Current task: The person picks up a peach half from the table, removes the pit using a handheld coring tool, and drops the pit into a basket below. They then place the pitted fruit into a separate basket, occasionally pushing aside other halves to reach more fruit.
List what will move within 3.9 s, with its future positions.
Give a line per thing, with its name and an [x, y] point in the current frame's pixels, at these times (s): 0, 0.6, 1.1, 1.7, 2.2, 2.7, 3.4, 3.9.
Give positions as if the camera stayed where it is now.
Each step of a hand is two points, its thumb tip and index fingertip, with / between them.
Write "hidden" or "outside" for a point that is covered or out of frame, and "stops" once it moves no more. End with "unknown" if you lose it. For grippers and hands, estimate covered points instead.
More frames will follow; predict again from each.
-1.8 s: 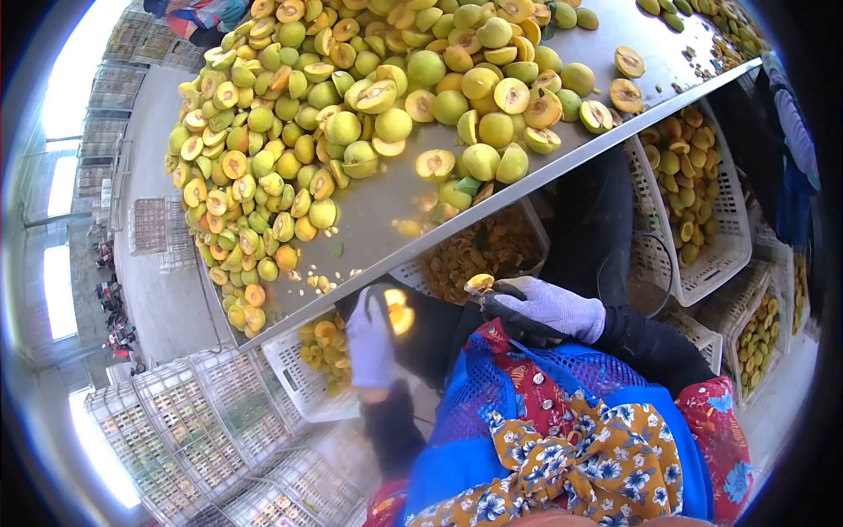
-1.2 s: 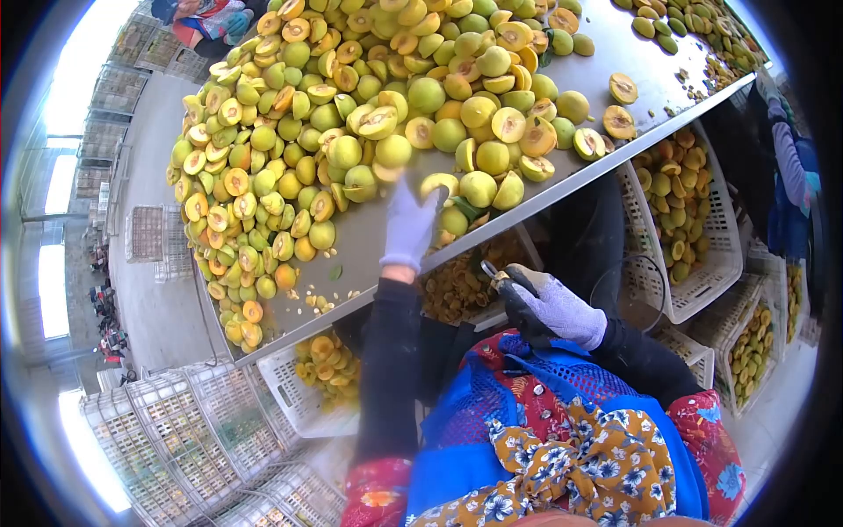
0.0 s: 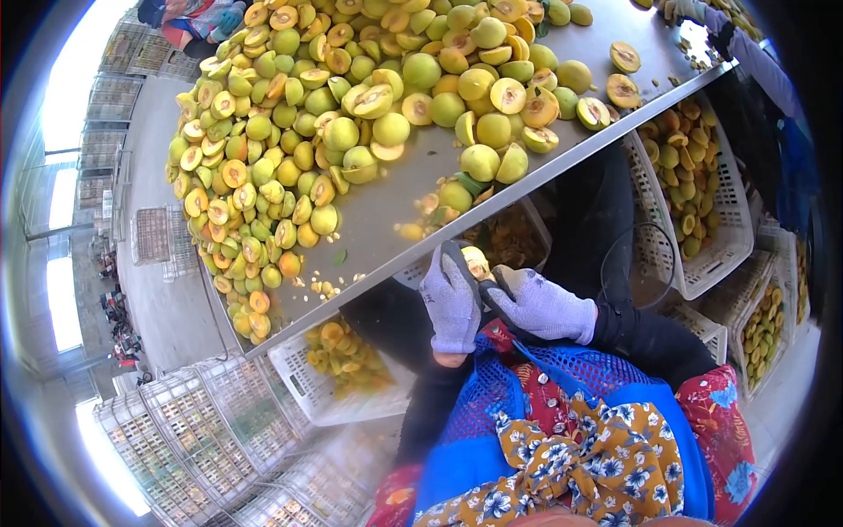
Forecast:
wooden-handled coring tool: [489, 281] [513, 295] [508, 308] [497, 298] [506, 294] [460, 276] [488, 304] [499, 305]
yellow-green peach half: [358, 163] [358, 163] [358, 163] [358, 163] [371, 207] [441, 266] [452, 265] [466, 262]
left hand: [450, 253]/[461, 247] [472, 257]/[481, 252] [465, 254]/[484, 258] [318, 289]/[302, 290] [364, 214]/[364, 190] [455, 280]/[429, 251] [434, 268]/[443, 251] [438, 262]/[454, 246]
right hand: [485, 295]/[497, 293] [500, 276]/[501, 314] [498, 283]/[493, 314] [487, 279]/[482, 301] [491, 281]/[486, 294] [464, 293]/[477, 277] [475, 284]/[478, 317] [496, 281]/[492, 318]

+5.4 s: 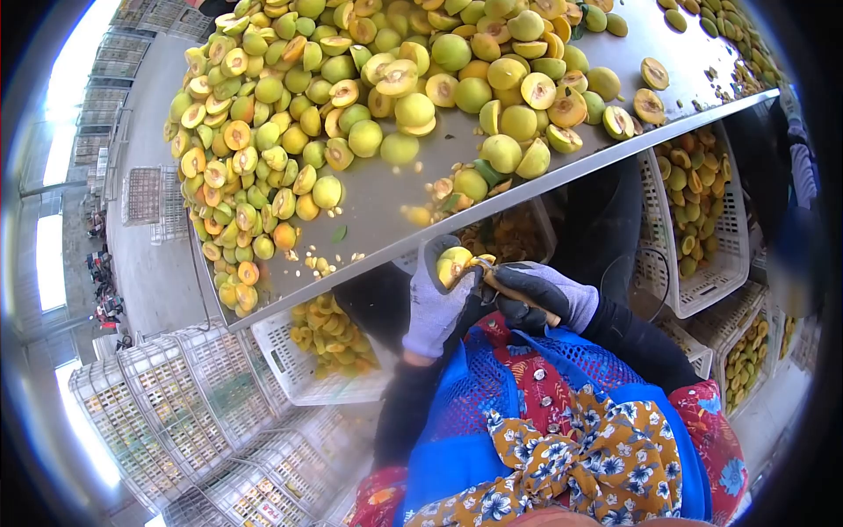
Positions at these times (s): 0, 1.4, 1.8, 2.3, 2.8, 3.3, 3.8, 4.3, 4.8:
wooden-handled coring tool: [508, 289] [484, 284] [481, 294] [494, 292] [499, 295] [515, 305] [518, 295] [504, 301] [472, 268]
yellow-orange peach half: [454, 266] [461, 278] [471, 284] [488, 279] [494, 280] [496, 285] [398, 297] hidden hidden
yellow peach half: [327, 191] [327, 191] [327, 191] [327, 191] [327, 191] [327, 191] [327, 191] [329, 189] [426, 249]
left hand: [478, 270]/[456, 246] [433, 262]/[463, 248] [442, 263]/[472, 260] [467, 261]/[484, 258] [466, 259]/[488, 258] [496, 272]/[501, 263] [390, 285]/[392, 274] [337, 189]/[312, 182] [399, 246]/[419, 220]
right hand: [502, 270]/[489, 296] [489, 302]/[499, 284] [481, 312]/[492, 295] [492, 301]/[492, 304] [490, 310]/[491, 311] [504, 278]/[503, 306] [514, 271]/[506, 308] [493, 280]/[483, 304] [479, 287]/[489, 274]

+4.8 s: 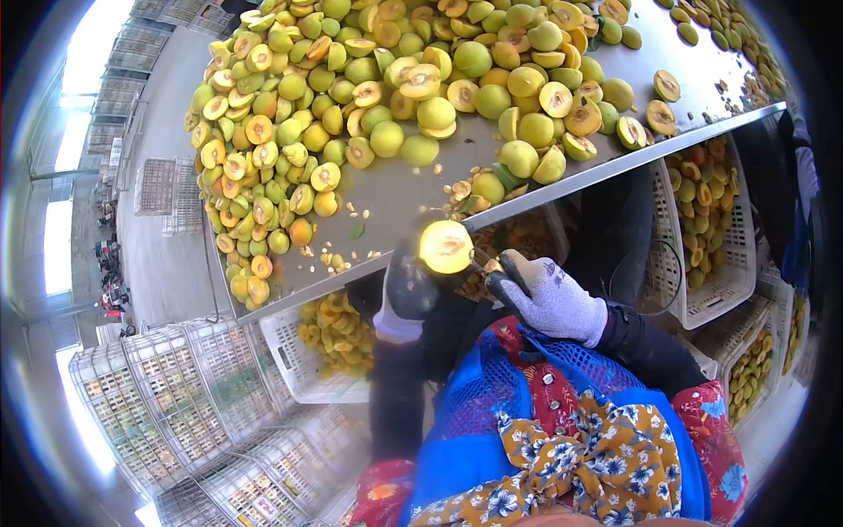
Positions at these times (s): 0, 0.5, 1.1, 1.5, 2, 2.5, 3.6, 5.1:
wooden-handled coring tool: [489, 266] [491, 284] [528, 297] [535, 289] [514, 258] [519, 259] [496, 276] [509, 289]
yellow peach half: [445, 246] [478, 273] [501, 266] [431, 286] hidden hidden hidden hidden
yellow-green peach half: [420, 149] [420, 149] [420, 149] [420, 149] [426, 145] [453, 221] [479, 270] [499, 277]
peach pit: [449, 246] [481, 276] [497, 277] [502, 261] hidden hidden hidden hidden
left hand: [420, 242]/[438, 218] [460, 259]/[473, 251] [478, 249]/[498, 245] [418, 280]/[409, 267] [434, 155]/[405, 134] [431, 209]/[452, 196] [502, 276]/[483, 242] [483, 261]/[495, 260]
right hand: [496, 285]/[505, 273] [491, 310]/[502, 298] [521, 272]/[520, 305] [529, 266]/[516, 300] [519, 274]/[513, 240] [523, 275]/[521, 237] [499, 293]/[516, 276] [506, 302]/[509, 303]

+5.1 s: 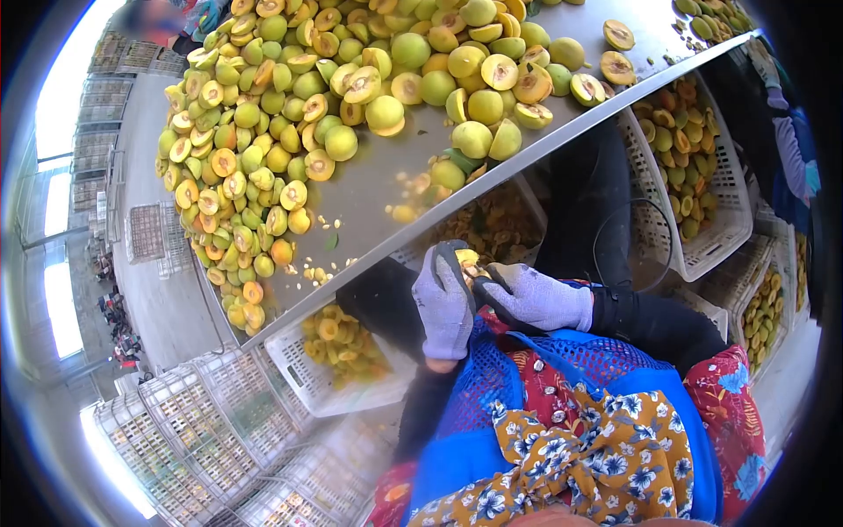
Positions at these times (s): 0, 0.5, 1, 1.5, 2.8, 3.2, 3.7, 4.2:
wooden-handled coring tool: [479, 274] [505, 296] [505, 285] [495, 280] [450, 283] [478, 289] [485, 291] [497, 274]
yellow-green peach half: [319, 165] [319, 165] [319, 165] [319, 165] [435, 261] [452, 255] [431, 257] hidden
peach pit: hidden hidden hidden hidden hidden hidden [456, 264] [466, 224]
left hand: [445, 251]/[460, 247] [460, 252]/[472, 244] [461, 245]/[485, 241] [302, 275]/[287, 273] [416, 255]/[430, 241] [430, 245]/[457, 238] [440, 254]/[427, 239] [337, 161]/[321, 134]
right hand: [476, 289]/[484, 288] [488, 279]/[487, 305] [491, 261]/[499, 291] [476, 262]/[476, 286] [447, 281]/[462, 312] [468, 266]/[472, 300] [479, 263]/[479, 303] [483, 254]/[474, 282]

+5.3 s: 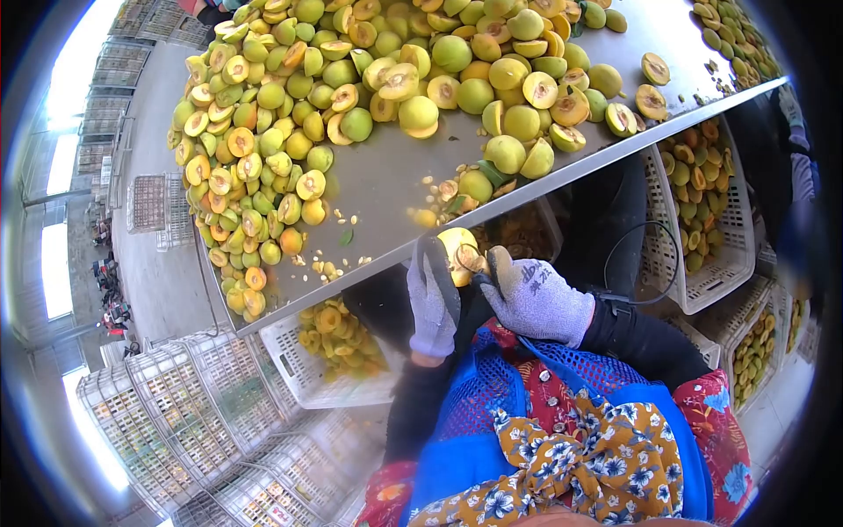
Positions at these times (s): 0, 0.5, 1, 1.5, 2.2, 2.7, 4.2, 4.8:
wooden-handled coring tool: [477, 266] [495, 269] [494, 248] [479, 278] [500, 307] [508, 304] [498, 284] [519, 304]
yellow-green peach half: [457, 254] [479, 250] [448, 253] [446, 268] [464, 278] [482, 269] [446, 280] hidden
peach pit: [466, 257] [484, 254] [451, 254] [454, 268] [476, 281] hidden [491, 266] [484, 276]
left hand: [450, 250]/[448, 232] [461, 245]/[456, 232] [450, 256]/[435, 235] [422, 262]/[442, 239] [465, 288]/[452, 248] [472, 261]/[477, 253] [448, 268]/[443, 250] [302, 215]/[279, 213]
right hand: [482, 288]/[498, 270] [492, 282]/[502, 279] [495, 275]/[502, 265] [484, 300]/[496, 287] [488, 295]/[489, 319] [494, 297]/[497, 321] [502, 291]/[491, 311] [494, 291]/[488, 302]

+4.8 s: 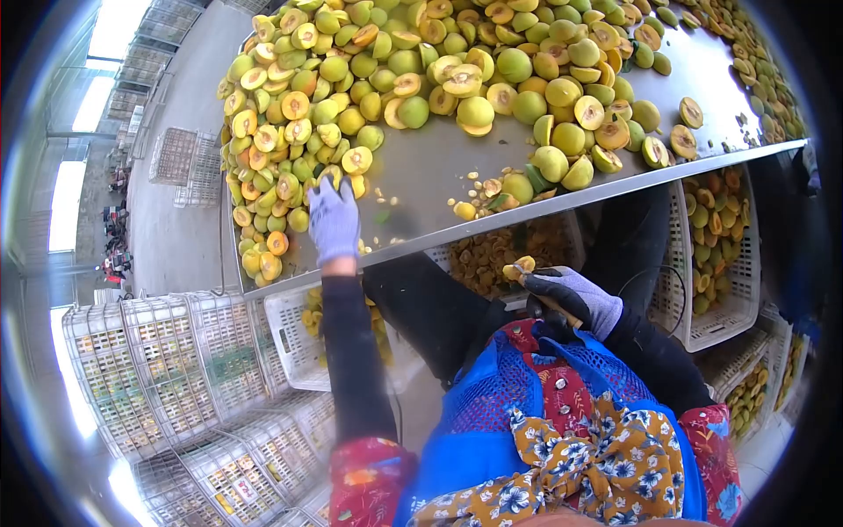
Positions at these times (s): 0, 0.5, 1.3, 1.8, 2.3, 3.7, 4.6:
wooden-handled coring tool: [548, 299] [553, 285] [519, 285] [542, 296] [530, 284] [539, 259] [545, 264]
yellow-green peach half: [356, 161] [412, 194] [510, 266] [523, 263] [419, 281] hidden hidden
yellow-green peach half: [474, 113] [474, 113] [474, 113] [474, 113] [474, 113] [474, 113] [439, 200]
yellow peach half: [462, 79] [462, 79] [462, 79] [462, 79] [462, 79] [466, 79] [434, 162]
left hand: [347, 182]/[323, 178] [423, 190]/[405, 172] [486, 251]/[504, 252] [502, 248]/[529, 252] [389, 271]/[418, 271] [463, 64]/[436, 48] [424, 198]/[428, 182]
right hand: [528, 281]/[518, 294] [548, 261]/[528, 285] [517, 296]/[519, 301] [540, 277]/[539, 304] [532, 297]/[535, 290] [558, 286]/[544, 251] [544, 259]/[531, 250]

